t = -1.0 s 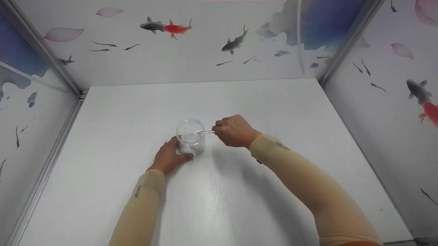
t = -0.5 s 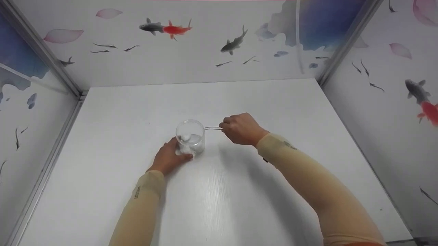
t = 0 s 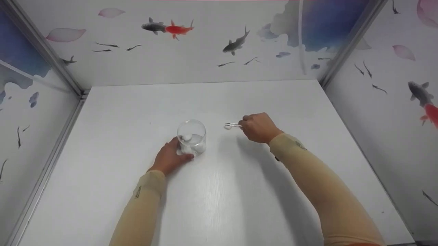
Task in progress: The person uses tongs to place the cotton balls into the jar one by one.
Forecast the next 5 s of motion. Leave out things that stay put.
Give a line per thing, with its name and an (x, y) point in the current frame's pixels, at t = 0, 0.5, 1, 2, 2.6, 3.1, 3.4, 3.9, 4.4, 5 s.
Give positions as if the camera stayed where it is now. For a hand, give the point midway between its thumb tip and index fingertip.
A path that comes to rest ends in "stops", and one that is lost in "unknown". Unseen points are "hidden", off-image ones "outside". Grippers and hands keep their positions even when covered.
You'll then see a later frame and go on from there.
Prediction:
metal tweezers: (235, 125) (241, 125) (237, 125) (238, 126) (236, 125) (216, 124) (209, 129) (210, 131) (222, 126) (238, 136)
white cotton ball: (227, 126) (227, 126) (227, 126) (228, 126) (226, 123) (206, 122) (198, 128) (195, 138) stops
right hand: (244, 127) (252, 128) (247, 128) (248, 129) (246, 128) (228, 126) (220, 130) (222, 131) (235, 130) (248, 140)

